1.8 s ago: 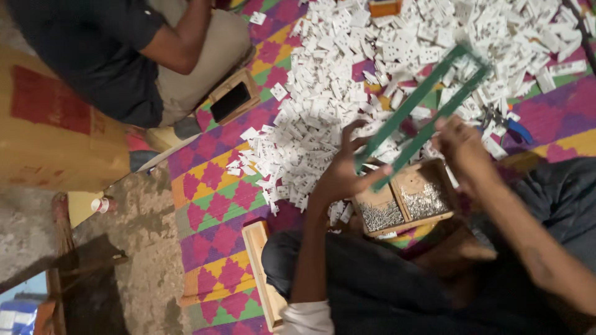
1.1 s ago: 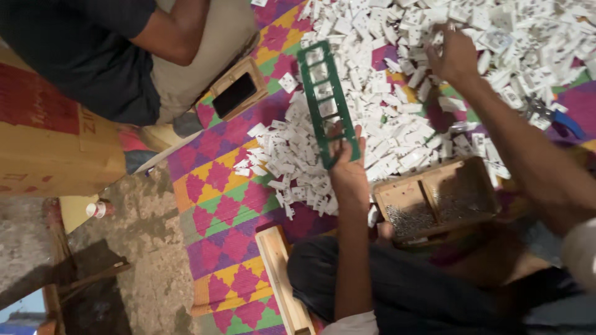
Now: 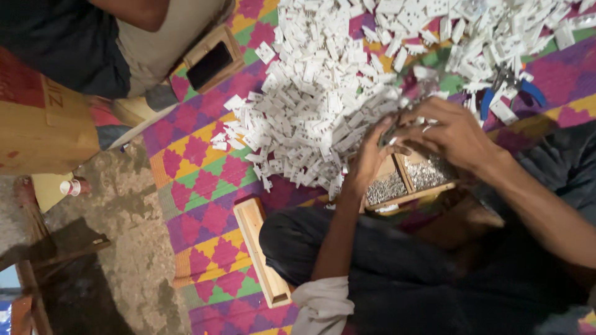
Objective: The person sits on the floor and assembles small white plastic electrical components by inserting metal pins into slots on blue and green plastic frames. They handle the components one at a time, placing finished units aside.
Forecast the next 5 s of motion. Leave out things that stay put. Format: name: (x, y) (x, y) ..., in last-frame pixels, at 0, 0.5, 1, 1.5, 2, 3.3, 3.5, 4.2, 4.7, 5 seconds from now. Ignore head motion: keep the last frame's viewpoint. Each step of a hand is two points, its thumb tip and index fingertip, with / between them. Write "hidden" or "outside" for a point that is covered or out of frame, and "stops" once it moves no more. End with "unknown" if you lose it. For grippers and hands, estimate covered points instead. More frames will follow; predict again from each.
green plastic slotted frame: (396, 121) (379, 83) (377, 81) (372, 81) (371, 76) (383, 82) (388, 83) (372, 77) (378, 79) (374, 74)
small white plastic switch: (421, 122) (404, 128) (389, 134) (392, 132) (390, 131) (394, 135) (395, 135) (386, 130) (387, 130) (382, 125)
left hand: (385, 120)/(399, 111) (393, 131)/(368, 106) (407, 139)/(396, 118) (409, 139)/(404, 123) (409, 139)/(401, 119) (407, 144)/(398, 120) (407, 143)/(399, 119) (395, 138)/(391, 122) (395, 140)/(390, 120) (392, 137)/(382, 113)
right hand: (403, 142)/(400, 132) (386, 184)/(388, 176) (389, 188)/(391, 181) (410, 135)/(403, 127) (415, 132)/(408, 122) (413, 137)/(410, 133) (415, 139)/(411, 134) (405, 143)/(407, 132) (405, 144)/(406, 132) (405, 145)/(405, 138)

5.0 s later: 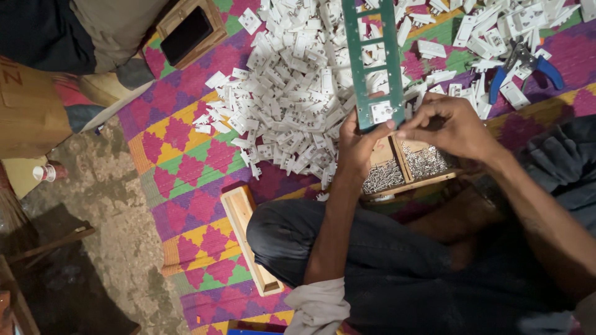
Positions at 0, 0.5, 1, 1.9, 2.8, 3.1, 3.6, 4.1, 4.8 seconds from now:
green plastic slotted frame: (372, 51) (341, 59) (374, 63) (411, 63) (411, 65) (413, 64) (403, 58) (337, 65) (391, 55)
small white plastic switch: (381, 112) (367, 118) (389, 132) (397, 143) hidden hidden (397, 139) (371, 126) (392, 136)
small white plastic switch: hidden hidden (428, 105) (403, 113) (399, 113) (401, 111) (396, 107) (356, 106) (390, 109)
left hand: (392, 126)/(381, 98) (366, 102)/(356, 96) (392, 115)/(378, 99) (411, 129)/(397, 98) (408, 125)/(400, 91) (410, 128)/(401, 87) (408, 126)/(394, 90) (372, 112)/(360, 98) (399, 125)/(394, 104)
right hand: (405, 134)/(405, 126) (399, 82)/(406, 69) (432, 123)/(417, 100) (424, 134)/(406, 107) (402, 116)/(424, 77) (406, 118)/(413, 105) (426, 103)/(409, 104) (402, 170)/(392, 167) (440, 100)/(440, 100)

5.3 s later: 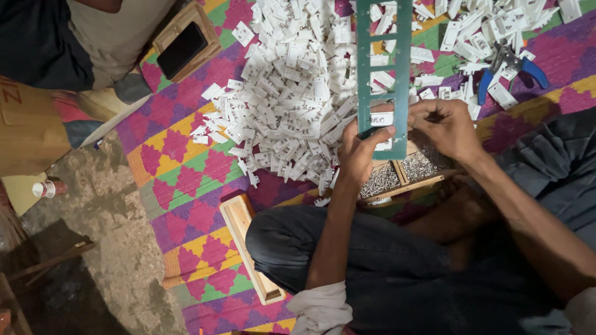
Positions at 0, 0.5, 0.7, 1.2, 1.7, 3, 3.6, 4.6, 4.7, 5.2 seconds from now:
green plastic slotted frame: (383, 68) (370, 73) (351, 74) (386, 77) (382, 76) (384, 77) (388, 74) (369, 74) (374, 72) (388, 76)
small white plastic switch: (384, 144) (377, 136) (373, 134) (381, 139) (389, 142) (385, 145) stops
small white plastic switch: (382, 118) (371, 112) (363, 113) (386, 121) (385, 118) (384, 120) (386, 118) (375, 118) (379, 118) (385, 122)
left hand: (392, 130)/(389, 109) (380, 123)/(378, 107) (374, 121)/(368, 105) (395, 126)/(392, 108) (390, 131)/(381, 117) (390, 128)/(387, 113) (386, 126)/(389, 111) (380, 126)/(376, 108) (384, 126)/(373, 106) (395, 131)/(388, 113)
right hand: (408, 118)/(404, 113) (419, 131)/(411, 118) (411, 161)/(415, 152) (409, 124)/(405, 122) (404, 127)/(409, 116) (402, 136)/(409, 122) (404, 126)/(403, 116) (450, 84)/(451, 74) (417, 104)/(406, 101) (402, 124)/(397, 119)

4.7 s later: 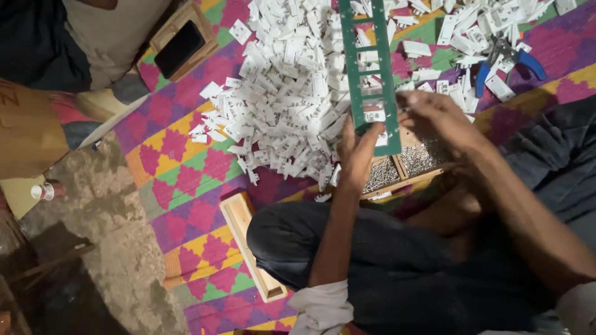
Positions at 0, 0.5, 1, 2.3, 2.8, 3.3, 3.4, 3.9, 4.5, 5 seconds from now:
green plastic slotted frame: (370, 72) (383, 75) (383, 79) (352, 77) (385, 81) (388, 83) (387, 87) (393, 86) (359, 80) (380, 84)
small white plastic switch: (381, 139) (380, 141) (379, 143) (370, 138) (389, 145) (388, 146) (389, 148) (384, 144) (378, 140) (389, 149)
small white plastic switch: (374, 116) (381, 121) (380, 114) (363, 115) (385, 121) (385, 120) (386, 123) (388, 121) (370, 118) (385, 125)
left hand: (380, 124)/(369, 105) (390, 129)/(383, 112) (383, 132)/(381, 106) (368, 125)/(362, 106) (393, 131)/(385, 109) (394, 135)/(388, 114) (395, 133)/(389, 114) (393, 135)/(391, 109) (376, 126)/(369, 110) (392, 132)/(388, 118)
right hand: (412, 102)/(402, 100) (397, 122)/(392, 117) (421, 109)/(418, 105) (387, 162)/(383, 159) (410, 113)/(400, 120) (407, 121)/(403, 129) (411, 122)/(402, 126) (412, 113)/(420, 132) (423, 161)/(425, 155) (411, 127)/(407, 124)

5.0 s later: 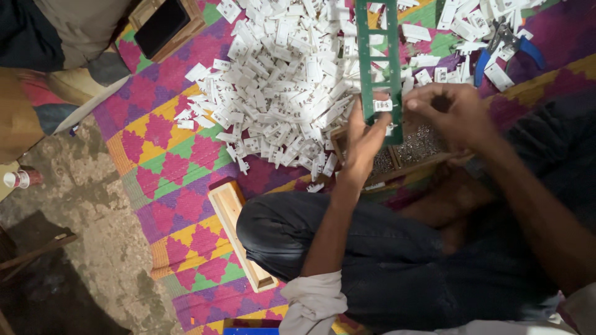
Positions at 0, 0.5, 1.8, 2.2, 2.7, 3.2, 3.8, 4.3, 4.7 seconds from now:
green plastic slotted frame: (379, 60) (374, 60) (354, 54) (398, 61) (383, 53) (389, 56) (403, 57) (399, 57) (373, 56)
small white plastic switch: (387, 130) (383, 128) (376, 118) (392, 134) (379, 127) (383, 131) (386, 135) (386, 134) (378, 129)
small white plastic switch: (383, 105) (380, 104) (365, 95) (392, 107) (380, 101) (383, 104) (388, 108) (388, 108) (375, 105)
small white plastic switch: hidden hidden (439, 19) (396, 93) (381, 87) (384, 90) (391, 93) (391, 93) (375, 92)
left hand: (390, 112)/(387, 97) (386, 114)/(377, 97) (379, 101)/(366, 90) (403, 118)/(382, 87) (392, 116)/(375, 82) (394, 117)/(388, 95) (398, 122)/(391, 97) (396, 120)/(388, 96) (386, 113)/(372, 86)
right hand: (410, 106)/(406, 103) (398, 112)/(402, 101) (442, 37)/(439, 12) (416, 104)/(406, 86) (406, 145)/(395, 132) (387, 158)/(381, 147) (415, 98)/(406, 97) (407, 100)/(399, 96) (410, 120)/(418, 119)

